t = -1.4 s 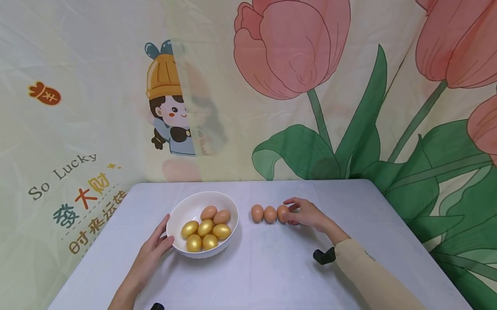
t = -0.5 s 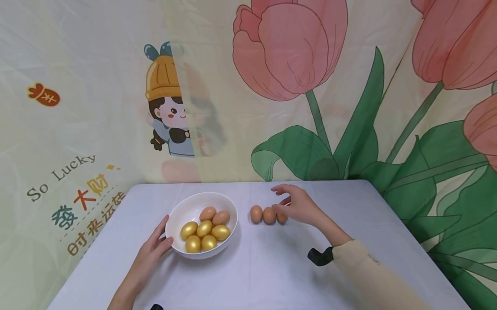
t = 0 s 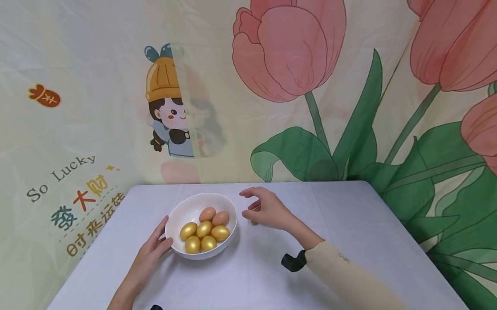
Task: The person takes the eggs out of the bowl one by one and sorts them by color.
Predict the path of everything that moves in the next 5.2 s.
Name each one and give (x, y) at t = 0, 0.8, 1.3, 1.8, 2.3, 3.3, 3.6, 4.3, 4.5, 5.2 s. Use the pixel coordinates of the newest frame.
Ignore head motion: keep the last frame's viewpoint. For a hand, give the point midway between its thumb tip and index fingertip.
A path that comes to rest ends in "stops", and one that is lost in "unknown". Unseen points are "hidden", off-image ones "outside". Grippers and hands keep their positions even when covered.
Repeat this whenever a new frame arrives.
brown egg: (207, 214) (207, 214) (207, 214) (196, 216) (190, 219) (190, 222) (190, 220) (204, 212) (214, 210) (254, 208)
right hand: (239, 205) (206, 211) (200, 213) (193, 214) (184, 216) (184, 221) (185, 220) (200, 213) (209, 211) (252, 209)

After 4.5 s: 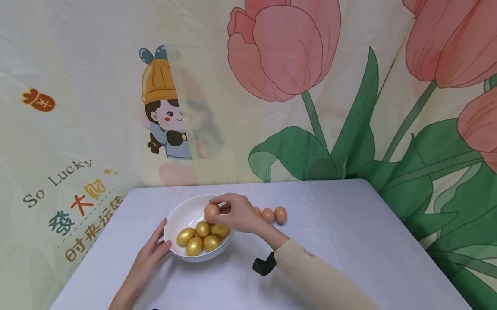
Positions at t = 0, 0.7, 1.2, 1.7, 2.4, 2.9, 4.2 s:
brown egg: (212, 212) (252, 208) (277, 205) (294, 207) (296, 215) stops
right hand: (207, 212) (250, 210) (275, 208) (293, 210) (293, 216) stops

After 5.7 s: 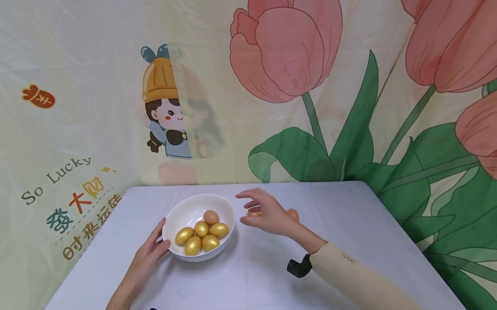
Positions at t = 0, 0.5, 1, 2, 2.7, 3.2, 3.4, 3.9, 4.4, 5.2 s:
brown egg: (210, 217) (210, 217) (210, 217) (204, 215) (200, 216) (197, 214) (196, 212) (201, 210) (219, 209) (284, 211)
right hand: (237, 209) (215, 210) (204, 212) (200, 217) (195, 217) (192, 214) (191, 212) (196, 210) (215, 210) (282, 211)

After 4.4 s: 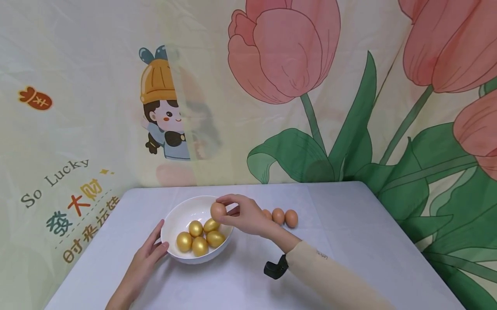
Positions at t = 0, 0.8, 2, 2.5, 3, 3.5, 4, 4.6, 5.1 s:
brown egg: (218, 211) (283, 212) (306, 219) stops
right hand: (214, 212) (281, 212) (304, 218) (303, 218) (303, 218) (307, 215) (280, 214) (240, 211) (210, 218)

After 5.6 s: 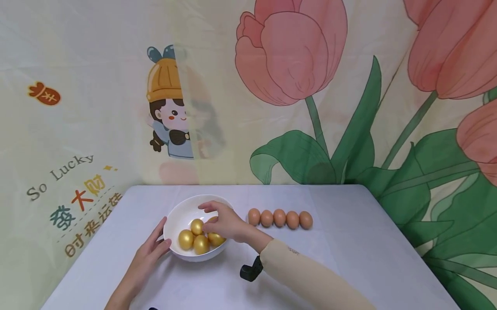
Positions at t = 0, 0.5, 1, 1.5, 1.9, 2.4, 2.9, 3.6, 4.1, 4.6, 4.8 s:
golden egg: (197, 226) (194, 224) (190, 222) (188, 223) (189, 223) (192, 218) (203, 213) (248, 221) (257, 235) stops
right hand: (197, 220) (190, 225) (186, 224) (184, 222) (184, 223) (186, 217) (199, 214) (244, 221) (252, 234) stops

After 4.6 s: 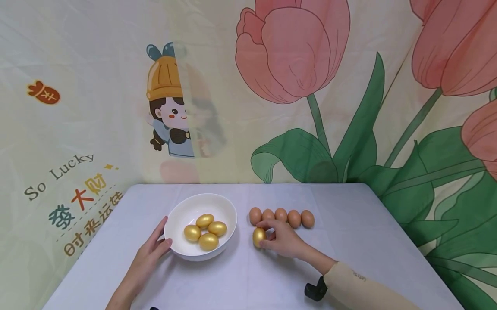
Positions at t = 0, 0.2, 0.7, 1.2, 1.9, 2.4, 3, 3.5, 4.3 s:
right hand: (256, 235) (255, 236) (255, 233) (256, 232) (256, 232) (256, 233) (258, 232) (250, 223) (206, 220)

